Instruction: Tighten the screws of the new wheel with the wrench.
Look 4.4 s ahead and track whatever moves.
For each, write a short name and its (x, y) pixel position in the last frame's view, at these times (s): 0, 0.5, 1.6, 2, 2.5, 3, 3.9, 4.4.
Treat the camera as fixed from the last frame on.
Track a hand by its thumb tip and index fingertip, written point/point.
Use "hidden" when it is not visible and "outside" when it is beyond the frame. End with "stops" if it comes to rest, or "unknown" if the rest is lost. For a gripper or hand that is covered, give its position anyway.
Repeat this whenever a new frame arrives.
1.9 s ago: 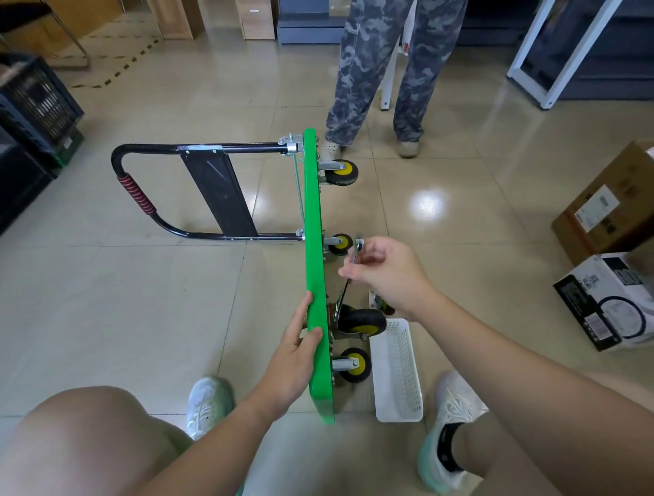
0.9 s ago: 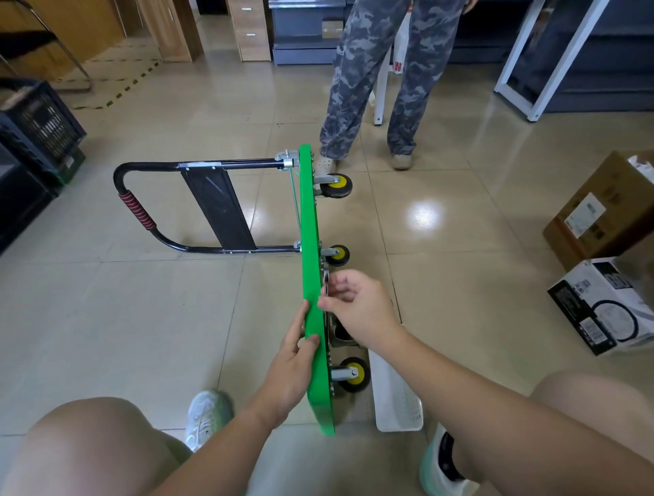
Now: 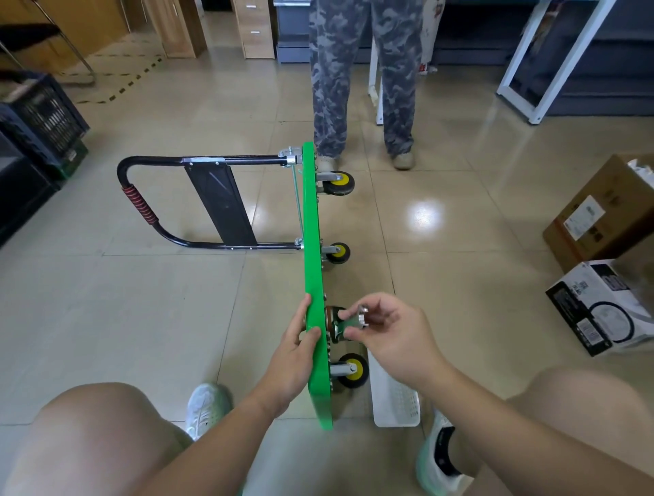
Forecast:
silver combination wrench: (353, 320) (332, 328) (351, 302) (347, 327) (329, 284) (341, 270) (340, 334) (330, 332)
right hand: (347, 336)/(352, 317) (327, 341)/(325, 327) (346, 312)/(351, 295) (339, 345)/(342, 328) (322, 288)/(325, 273) (336, 264)/(341, 252) (338, 336)/(332, 325) (324, 339)/(325, 329)

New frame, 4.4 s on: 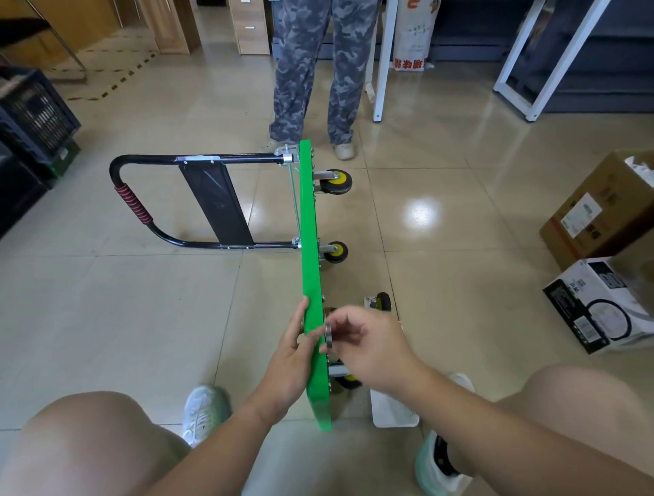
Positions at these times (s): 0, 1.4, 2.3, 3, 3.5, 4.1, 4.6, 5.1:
silver combination wrench: (328, 334) (349, 342) (329, 286) (347, 335) (330, 296) (335, 272) (348, 325) (331, 300)
right hand: (322, 342)/(323, 332) (340, 354)/(343, 335) (323, 283)/(325, 272) (339, 352)/(342, 333) (325, 300)/(326, 281) (332, 267)/(336, 256) (342, 341)/(346, 321) (326, 309)/(327, 289)

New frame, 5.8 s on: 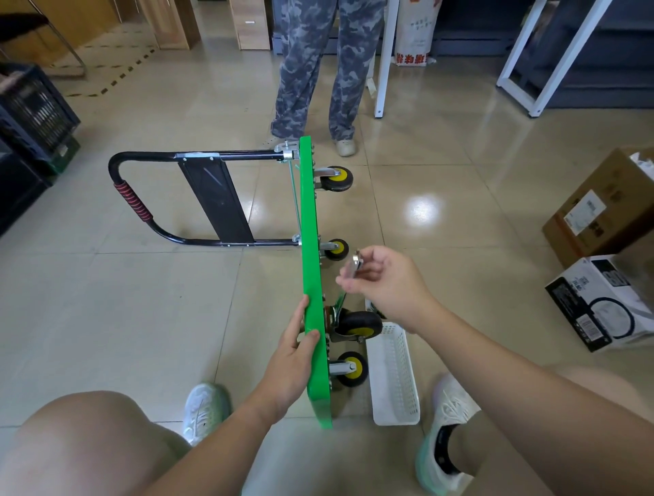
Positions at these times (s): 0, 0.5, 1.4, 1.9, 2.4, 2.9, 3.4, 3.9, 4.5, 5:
silver combination wrench: (347, 282) (346, 331) (341, 270) (350, 329) (334, 307) (332, 285) (349, 321) (332, 300) (345, 289) (343, 337)
right hand: (342, 287)/(347, 269) (338, 349)/(341, 331) (337, 263)/(343, 254) (342, 344)/(348, 325) (327, 318)/(328, 302) (327, 275)/(329, 267) (342, 337)/(347, 318) (326, 307)/(327, 292) (339, 296)/(343, 278) (338, 348)/(336, 334)

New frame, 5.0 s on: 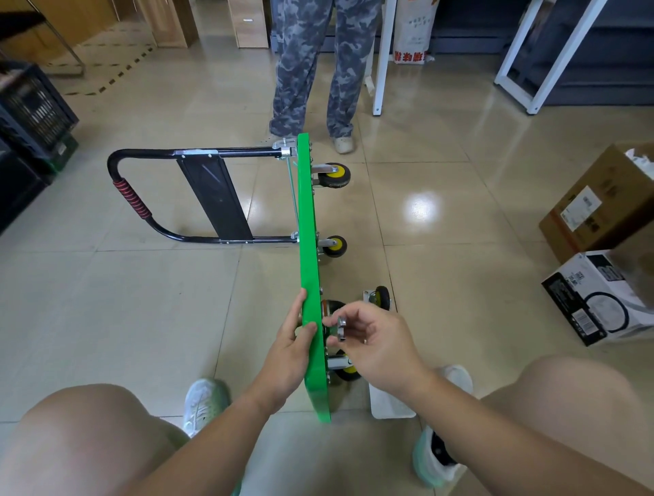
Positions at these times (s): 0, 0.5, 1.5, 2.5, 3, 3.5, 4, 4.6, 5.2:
silver combination wrench: (339, 328) (326, 295) (346, 310) (329, 282) (343, 314) (328, 306) (325, 292) (326, 284) (339, 301)
left hand: (312, 319)/(307, 285) (315, 319)/(309, 284) (312, 334)/(317, 297) stops
right hand: (335, 339)/(333, 325) (320, 308)/(318, 289) (341, 324)/(345, 306) (321, 274)/(320, 264) (340, 327)/(337, 314) (319, 311)/(316, 294) (319, 290)/(317, 275) (318, 271)/(322, 263) (333, 307)/(336, 291)

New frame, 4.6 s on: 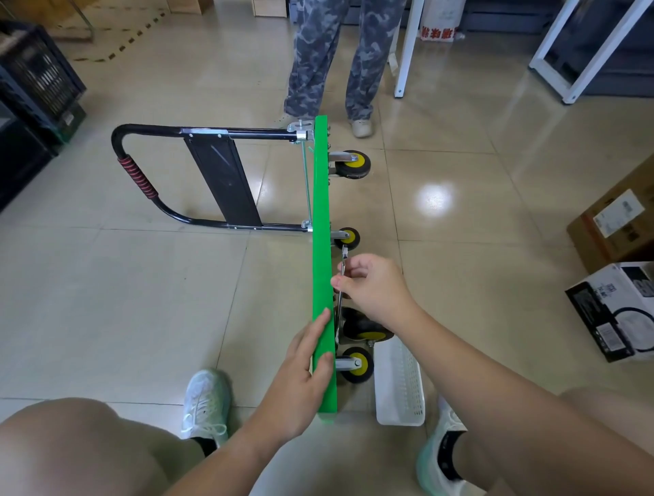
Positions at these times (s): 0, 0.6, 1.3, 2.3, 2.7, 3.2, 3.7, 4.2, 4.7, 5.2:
silver combination wrench: (340, 292) (355, 318) (340, 316) (341, 295) (338, 295) (336, 292) (337, 287) (367, 264) (353, 261) (345, 264)
left hand: (327, 352)/(329, 310) (326, 349)/(329, 309) (326, 350)/(338, 312) (328, 352)/(328, 312) (328, 354)/(328, 313) (327, 356)/(327, 313) (329, 357)/(328, 313) (325, 349)/(324, 305) (327, 294)/(326, 256) (325, 298)/(325, 256)
right hand: (332, 278)/(337, 270) (349, 325)/(353, 308) (330, 323)/(331, 306) (330, 292)/(335, 278) (328, 292)/(333, 276) (327, 280)/(332, 269) (328, 275)/(332, 271) (369, 253)/(371, 241) (351, 252)/(356, 241) (341, 252)/(345, 245)

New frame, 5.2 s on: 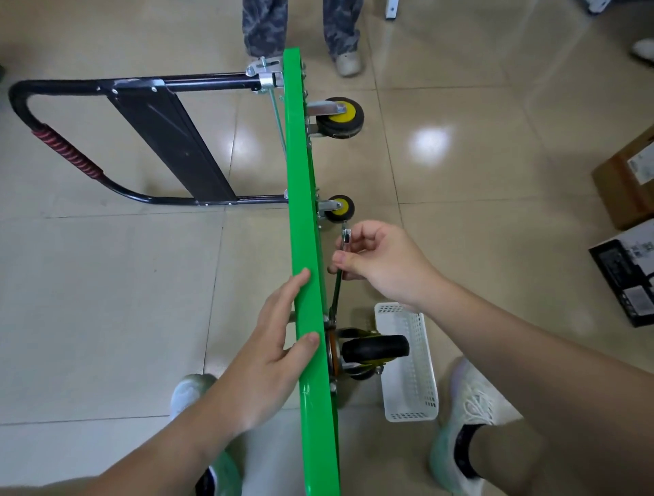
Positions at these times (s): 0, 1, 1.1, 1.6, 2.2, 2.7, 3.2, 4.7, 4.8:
silver combination wrench: (339, 276) (459, 453) (452, 476) (368, 446) (357, 438) (361, 424) (362, 402) (349, 464) (352, 467)
left hand: (314, 330)/(308, 273) (317, 418)/(305, 347) (317, 415)/(303, 344) (317, 411)/(306, 345) (315, 409)/(302, 345) stops
right hand: (332, 259)/(337, 248) (501, 469)/(485, 470) outside (380, 471)/(378, 488) (365, 464)/(347, 465) (373, 446)/(359, 455) (376, 416)/(363, 422) (338, 473)/(336, 478) (341, 477)/(339, 480)

